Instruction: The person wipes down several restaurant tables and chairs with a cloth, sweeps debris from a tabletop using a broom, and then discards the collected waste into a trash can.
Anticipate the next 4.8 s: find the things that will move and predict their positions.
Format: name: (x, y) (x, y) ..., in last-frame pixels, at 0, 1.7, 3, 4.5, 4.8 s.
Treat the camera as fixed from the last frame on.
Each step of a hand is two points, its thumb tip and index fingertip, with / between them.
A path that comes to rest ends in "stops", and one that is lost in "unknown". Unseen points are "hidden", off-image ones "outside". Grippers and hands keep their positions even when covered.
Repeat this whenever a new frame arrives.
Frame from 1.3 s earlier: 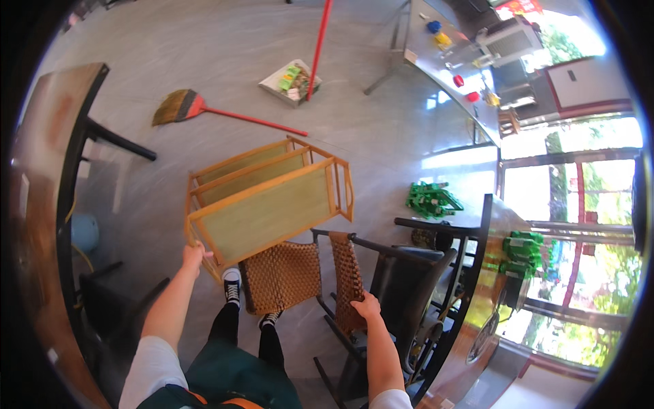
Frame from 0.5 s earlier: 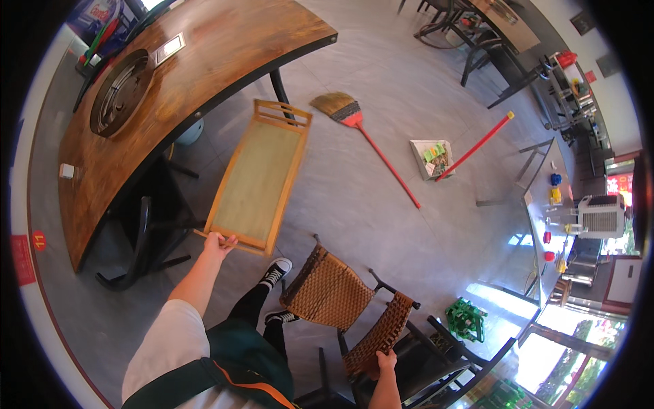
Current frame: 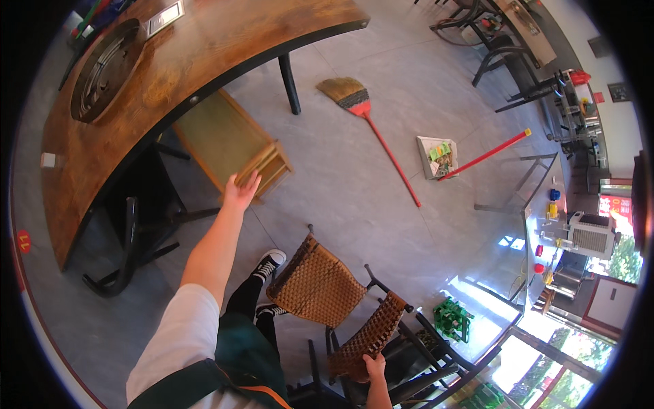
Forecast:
small wooden shelf rack: (230, 143) (192, 180) hidden (279, 92) (279, 92)
woven brown chair: (332, 294) (292, 170) (253, 125) stops
brown cleaning cloth: (358, 370) (326, 233) (420, 307) (407, 192) (387, 194)
red-handled broom: (369, 121) (369, 121) (369, 121) (368, 116) (346, 126)
left hand: (235, 175)/(242, 171) (202, 231)/(205, 229) (260, 180)/(260, 180) (398, 178)/(398, 186) (379, 185)/(377, 188)
right hand: (365, 356)/(371, 349) (331, 208)/(336, 203) (422, 296)/(424, 296) (400, 183)/(400, 180) (381, 188)/(385, 185)

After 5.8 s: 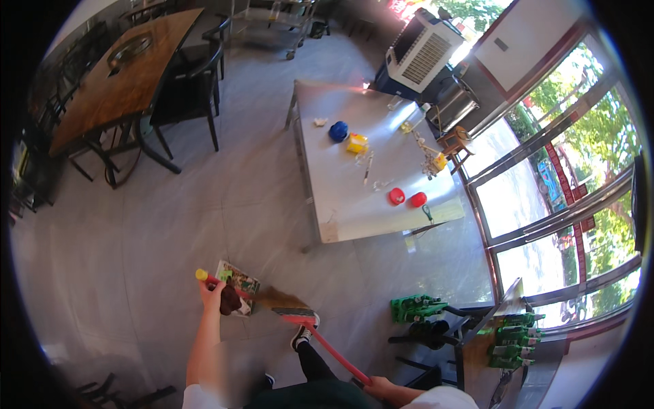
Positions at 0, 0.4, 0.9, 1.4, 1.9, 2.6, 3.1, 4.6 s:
brown cleaning cloth: (230, 299) (209, 292) (199, 188) (233, 106) (247, 99) (224, 222) (254, 289) (472, 263)
red-handled broom: (312, 330) (299, 277) (329, 161) (347, 142) (309, 160) (403, 224) (473, 240) (483, 165)
white dustpan with red handle: (236, 286) (220, 275) (238, 185) (273, 137) (284, 135) (253, 215) (260, 275) (435, 254)
left hand: (218, 284)/(204, 275) (200, 275)/(197, 274) (198, 176)/(199, 173) (241, 100)/(242, 98) (255, 93)/(256, 91) (223, 196)/(223, 191) (241, 267)/(235, 267) (474, 263)/(469, 272)
right hand: (359, 387)/(365, 385) (424, 369)/(410, 375) (374, 229)/(368, 243) (339, 155)/(337, 162) (323, 174)/(324, 186) (441, 356)/(436, 347) (499, 300)/(494, 298) (529, 189)/(526, 186)

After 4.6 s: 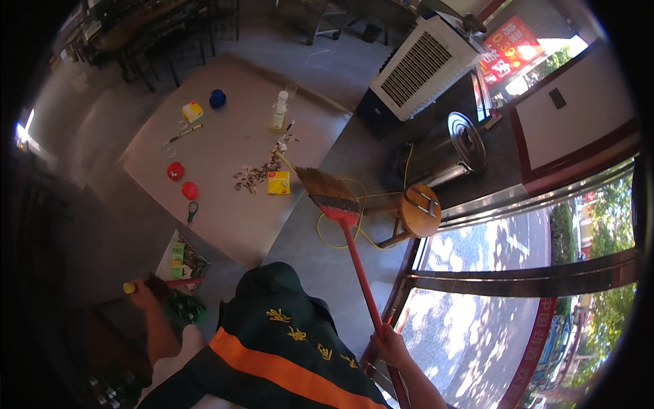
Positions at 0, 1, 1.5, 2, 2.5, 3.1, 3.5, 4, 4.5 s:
brown cleaning cloth: (156, 288) (277, 355) (315, 336) (340, 287) (344, 262) (348, 254) (368, 227) (307, 190) (294, 202)
red-handled broom: (348, 235) (377, 209) (359, 171) (312, 141) (257, 127) (282, 78) (269, 62) (260, 79) (260, 79)
white dustpan with red handle: (182, 262) (260, 319) (281, 298) (301, 267) (300, 246) stops
clear plastic cup: (291, 91) (291, 91) (291, 91) (291, 91) (291, 91) (291, 91) (291, 91) (291, 91) (246, 106)
left hand: (138, 278)/(136, 281) (259, 356)/(258, 357) (304, 338)/(302, 337) (332, 291)/(328, 289) (336, 259)/(329, 262) (338, 254)/(327, 263) (357, 228)/(352, 232) (298, 190)/(277, 193) (284, 202)/(279, 203)
right hand: (372, 337)/(378, 330) (437, 259)/(434, 250) (424, 208)/(422, 206) (392, 152)/(387, 152) (325, 127)/(325, 123) (388, 89)/(376, 84) (321, 83)/(317, 80) (302, 105)/(295, 89) (253, 111)/(242, 106)

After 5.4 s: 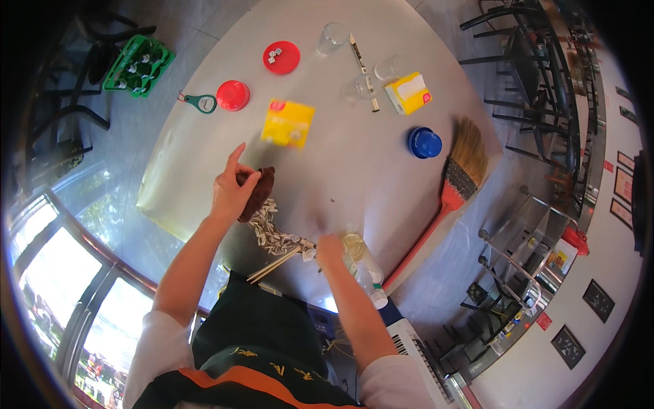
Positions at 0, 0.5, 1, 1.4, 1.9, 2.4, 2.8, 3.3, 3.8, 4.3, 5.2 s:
brown cleaning cloth: (256, 190) (219, 245) (252, 257) (334, 197) (300, 196) (257, 152) (227, 237) (273, 200) (221, 254) (316, 223) (235, 278)
white dustpan with red handle: (197, 243) (197, 243) (197, 243) (197, 243) (197, 243) (203, 260) (208, 277) (206, 285) (213, 296) (226, 298) (232, 303)
yellow tissue pack: (287, 124) (321, 82) stops
paper-wrapped chopsticks: (310, 244) (308, 209) (359, 127) stops
pile of sunflower seed shells: (272, 231) (272, 231) (272, 231) (272, 231) (272, 231) (272, 231) (272, 239) (254, 241) (282, 239) (290, 221) (233, 256)
left hand: (253, 176)/(246, 154) (211, 229)/(205, 217) (234, 260)/(237, 248) (213, 300)/(203, 294) (187, 274)/(181, 271) (188, 316)/(186, 314) (193, 339)/(190, 336) (194, 360)/(191, 355) (200, 369)/(198, 365) (202, 371)/(202, 370) (204, 375)/(200, 370)
right hand: (322, 244)/(325, 241) (311, 223)/(316, 218) (264, 249)/(275, 226) (338, 207)/(349, 192) (304, 207)/(300, 196) (265, 170)/(255, 156) (242, 244)/(225, 238) (280, 219)/(271, 202) (232, 267)/(217, 256) (316, 236)/(316, 219) (247, 287)/(235, 277)

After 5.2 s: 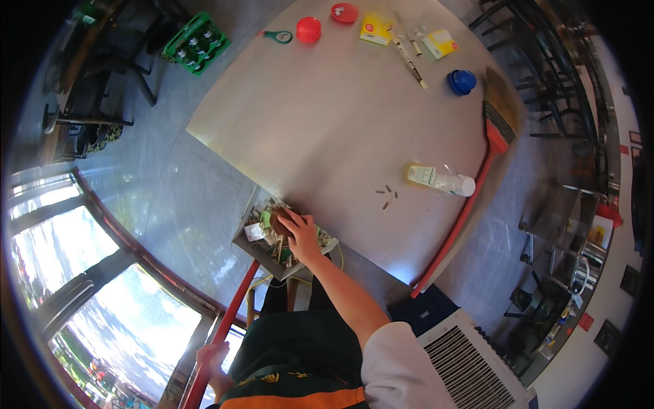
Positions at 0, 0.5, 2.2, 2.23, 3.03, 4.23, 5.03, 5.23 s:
brown cleaning cloth: (282, 221) (377, 185) (352, 238) (335, 236) (271, 167) (226, 195) (210, 138) (256, 177)
white dustpan with red handle: (278, 237) (288, 237) (304, 252) (303, 252) (234, 211) (170, 190) (189, 198) (201, 202)
left hand: (215, 353)/(211, 346) (216, 350)/(212, 343) (209, 340)/(209, 336) (209, 340)/(209, 336) (190, 330)/(185, 323) (152, 279)/(147, 276) (136, 280)/(137, 276) (131, 275)/(131, 272)
right hand: (294, 236)/(283, 216) (373, 201)/(375, 181) (349, 255)/(357, 238) (334, 254)/(340, 237) (285, 176)/(277, 157) (237, 191)/(228, 175) (221, 154)/(213, 136) (260, 195)/(255, 174)

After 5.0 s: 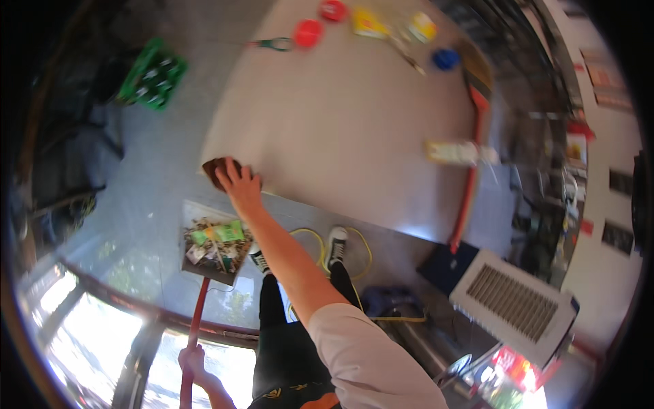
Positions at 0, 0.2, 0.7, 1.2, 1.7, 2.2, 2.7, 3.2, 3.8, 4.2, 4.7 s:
brown cleaning cloth: (220, 172) (286, 197) (435, 233) (357, 199) (192, 270) (137, 269) (47, 171) hidden hidden hidden hidden
white dustpan with red handle: (215, 243) (223, 242) (310, 247) (308, 246) (182, 292) (94, 334) (46, 315) (41, 304) hidden (54, 274) (47, 272)
left hand: (190, 352)/(189, 348) (181, 350)/(179, 345) (238, 340)/(235, 333) (250, 351)/(246, 346) (197, 382)/(192, 381) (135, 392)/(133, 391) (82, 385)/(82, 384) (68, 370)/(68, 370) unknown
right hand: (237, 185)/(224, 169) (294, 214)/(286, 194) (426, 236)/(442, 225) (358, 217)/(368, 197) (209, 278)/(194, 261) (131, 262)/(122, 239) (42, 158)/(46, 146) unknown

